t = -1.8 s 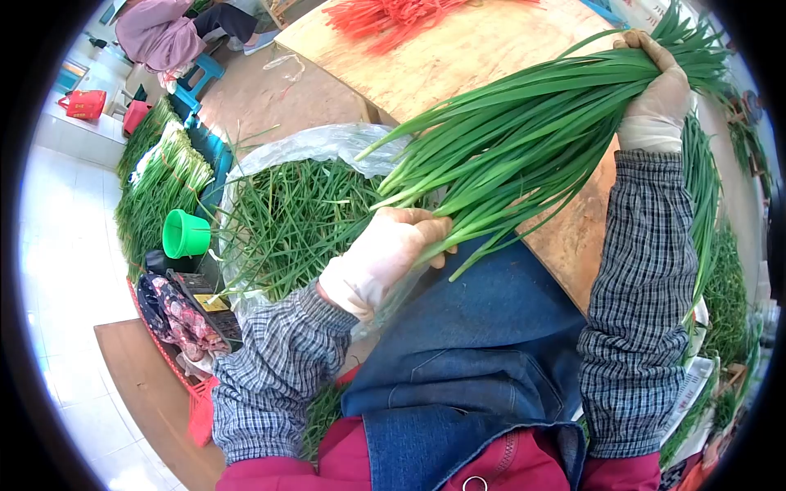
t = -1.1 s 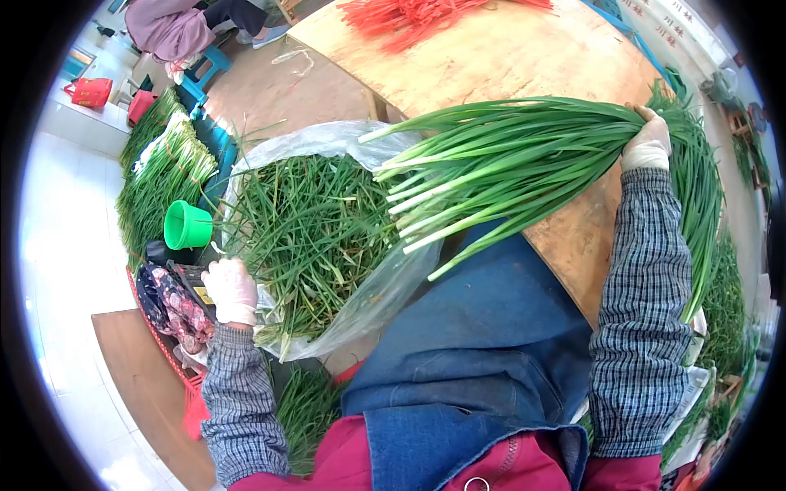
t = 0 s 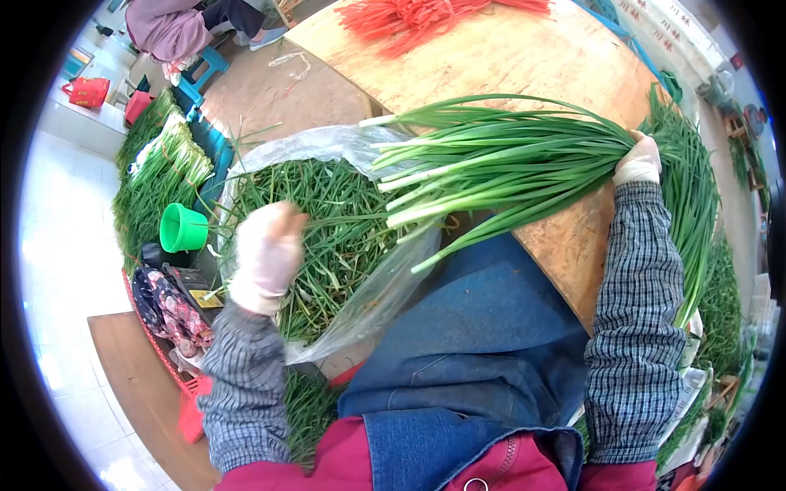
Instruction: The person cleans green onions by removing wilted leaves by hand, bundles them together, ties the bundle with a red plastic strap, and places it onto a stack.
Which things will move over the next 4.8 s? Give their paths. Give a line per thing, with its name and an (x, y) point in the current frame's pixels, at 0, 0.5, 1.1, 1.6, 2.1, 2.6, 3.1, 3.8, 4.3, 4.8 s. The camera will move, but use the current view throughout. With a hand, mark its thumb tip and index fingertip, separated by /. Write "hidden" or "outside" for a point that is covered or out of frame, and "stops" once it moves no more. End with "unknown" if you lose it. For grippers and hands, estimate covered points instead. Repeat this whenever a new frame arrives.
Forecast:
bunch of green onions: (534, 162) (537, 157) (525, 158) (528, 157) (527, 152) (525, 163) (517, 161) (528, 154) (528, 159) (526, 161)
left hand: (299, 220)/(296, 221) (429, 203)/(424, 202) (359, 193)/(357, 198) (377, 263)/(384, 246) (410, 202)/(414, 172) (443, 227)/(431, 235) (420, 218)/(413, 222) (297, 283)/(298, 269) (449, 260)/(452, 265) (312, 273)/(312, 275)
right hand: (629, 122)/(626, 126) (634, 117)/(630, 117) (631, 115)/(626, 117) (615, 129)/(617, 120) (619, 131)/(617, 126) (613, 135)/(615, 132) (608, 135)/(608, 132) (619, 142)/(620, 132) (616, 133)/(618, 132) (616, 142)/(619, 135)

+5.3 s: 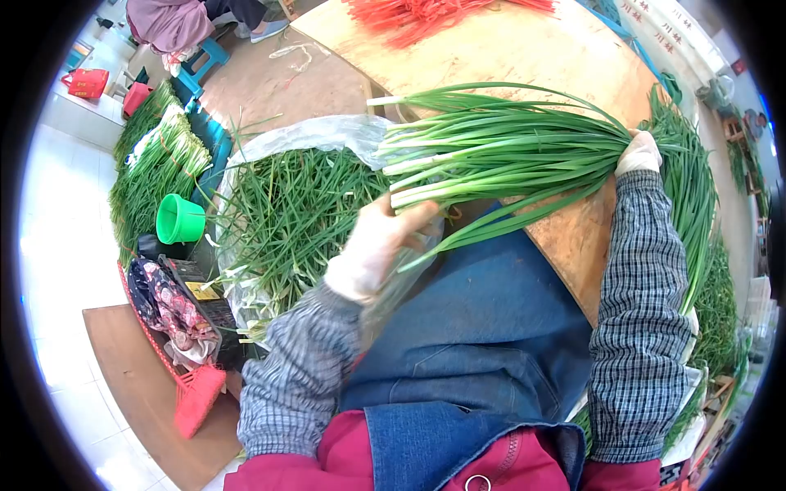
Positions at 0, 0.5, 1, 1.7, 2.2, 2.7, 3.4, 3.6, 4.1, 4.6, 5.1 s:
bunch of green onions: (528, 150) (531, 157) (534, 165) (551, 174) (550, 175) (593, 215) (589, 221) (595, 218) (594, 221) (600, 214) (600, 214)
left hand: (422, 212)/(422, 201) (423, 198)/(441, 188) (325, 205)/(325, 188) (437, 216)/(440, 210) (486, 269)/(489, 226) (517, 344)/(541, 304) (495, 381)/(484, 364) (511, 366)/(494, 356) (517, 345)/(504, 333) (537, 361)/(546, 290) (540, 341)/(537, 334)
right hand: (633, 126)/(626, 128) (627, 126)/(626, 128) (639, 117)/(633, 114) (658, 61)/(662, 75) (568, 289)/(545, 279) (579, 304)/(536, 272) (598, 308)/(531, 275) (601, 305)/(544, 275) (591, 305)/(546, 281) (595, 298)/(550, 281) (597, 296)/(554, 282)

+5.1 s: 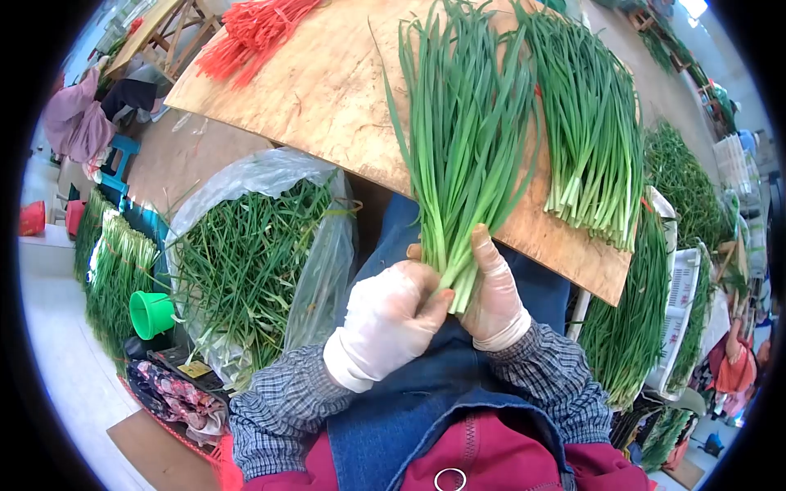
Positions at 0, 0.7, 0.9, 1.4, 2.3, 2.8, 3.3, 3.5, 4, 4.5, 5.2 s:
bunch of green onions: (464, 141) (465, 150) (461, 153) (464, 149) (455, 149) (460, 157) (459, 158) (460, 158) (461, 166) (462, 162) (466, 160)
left hand: (444, 294)/(434, 288) (435, 247)/(425, 249) (442, 235)/(434, 241) (359, 274)/(357, 275) (414, 286)/(406, 283) (457, 301)/(447, 300) (460, 289)/(462, 295) (462, 287)/(464, 296) (201, 318)/(207, 318) (416, 293)/(418, 283) (465, 257)/(468, 245)
right hand: (482, 225)/(434, 229) (445, 256)/(435, 238) (446, 256)/(434, 238) (446, 253)/(432, 240) (475, 243)/(470, 245) (479, 248)/(478, 260) (486, 246)/(475, 252) (486, 254)/(472, 252) (514, 251)/(501, 253) (492, 259)/(474, 252) (500, 254)/(478, 236)

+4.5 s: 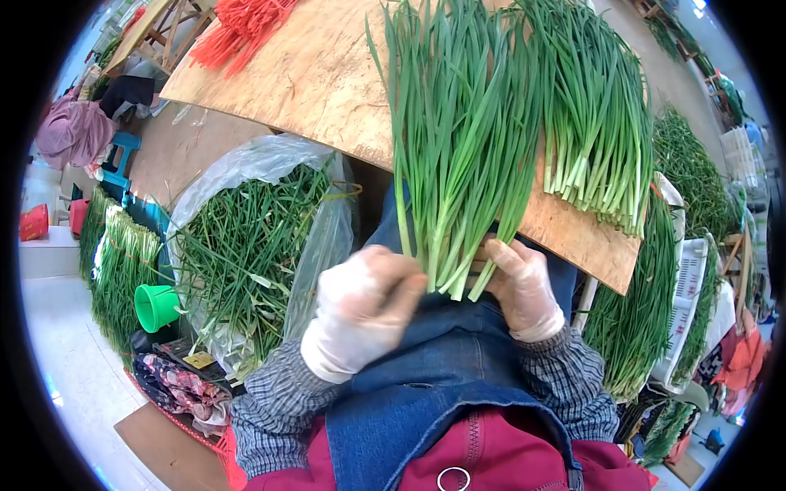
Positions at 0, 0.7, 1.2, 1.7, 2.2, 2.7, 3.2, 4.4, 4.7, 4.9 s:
bunch of green onions: (462, 141) (468, 138) (472, 136) (469, 136) (467, 129) (471, 121) (465, 131) (462, 136) stops
wilted green onion leaf: hidden hidden hidden hidden hidden hidden (452, 126) (338, 222) (190, 260) hidden
left hand: (413, 278)/(414, 268) (464, 239)/(468, 227) (476, 231)/(473, 227) (224, 269)/(233, 275) (464, 222)/(450, 216) (471, 236)/(464, 240) (440, 276)/(432, 272) (343, 274)/(350, 276) (222, 297)/(221, 302) (280, 259)/(284, 254)
right hand: (494, 242)/(475, 236) (503, 237)/(479, 218) (500, 233)/(484, 216) (501, 232)/(484, 213) (509, 232)/(498, 230) (485, 183)/(474, 184) (519, 174)/(512, 179) (520, 180)/(505, 177) (533, 186)/(525, 188) (543, 194)/(533, 193)

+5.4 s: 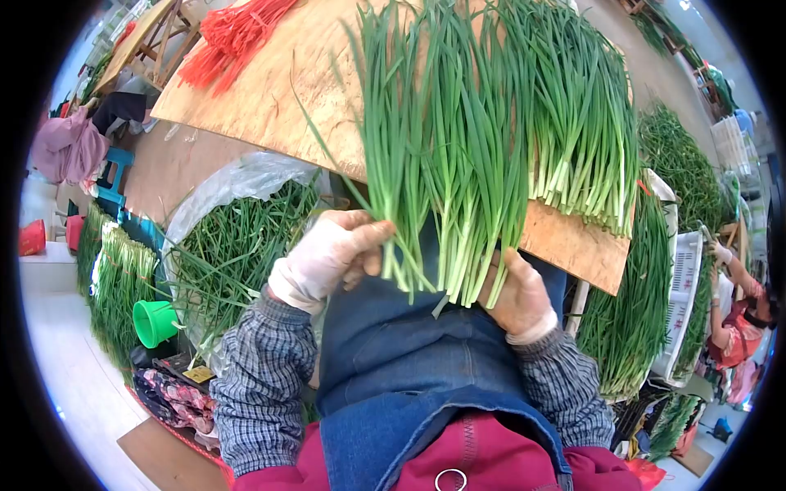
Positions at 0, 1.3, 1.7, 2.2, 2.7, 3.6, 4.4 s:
bunch of green onions: (446, 147) (438, 68) (342, 94) (352, 148) (344, 154) outside outside
left hand: (387, 224)/(384, 241) (166, 209)/(177, 211) (309, 105)/(343, 112) (345, 237)/(355, 217) (359, 257)/(344, 208) (529, 96)/(525, 59) (559, 70)/(546, 46)
right hand: (509, 253)/(471, 242) (468, 197)/(426, 195) (303, 285)/(297, 258) (314, 321)/(300, 306) (326, 189)/(324, 172) (534, 47)/(538, 14) (551, 33)/(543, 7)

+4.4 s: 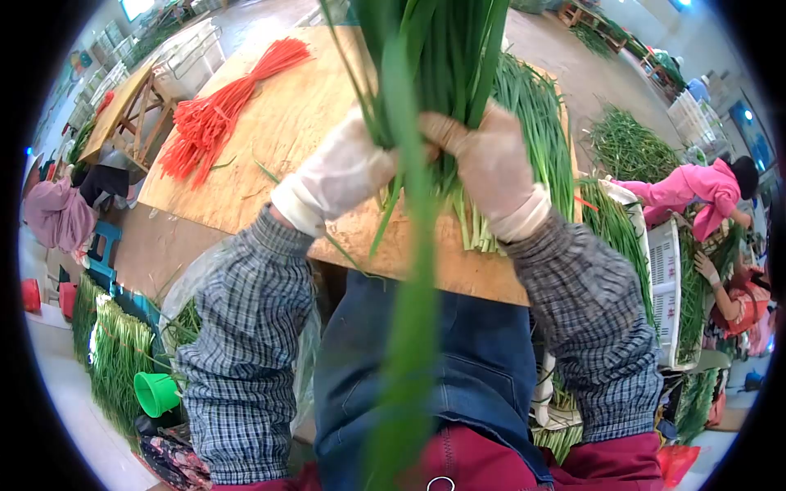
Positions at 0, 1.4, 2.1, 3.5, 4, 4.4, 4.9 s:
bunch of green onions: (432, 68) (515, 172) (507, 154) stops
red plastic strap: (445, 133) (445, 133) (445, 133) (445, 133) (445, 133) (453, 132) (455, 157)
left hand: (440, 151)/(436, 125) (522, 146)/(513, 149) (521, 211)/(510, 218) (485, 181)/(481, 168) (436, 131)/(436, 125) (454, 138)/(452, 135) (448, 159)/(446, 157)
right hand: (429, 120)/(425, 93) (521, 146)/(515, 126) (515, 157)/(517, 125) (500, 158)/(497, 117) (501, 162)/(485, 157) stops

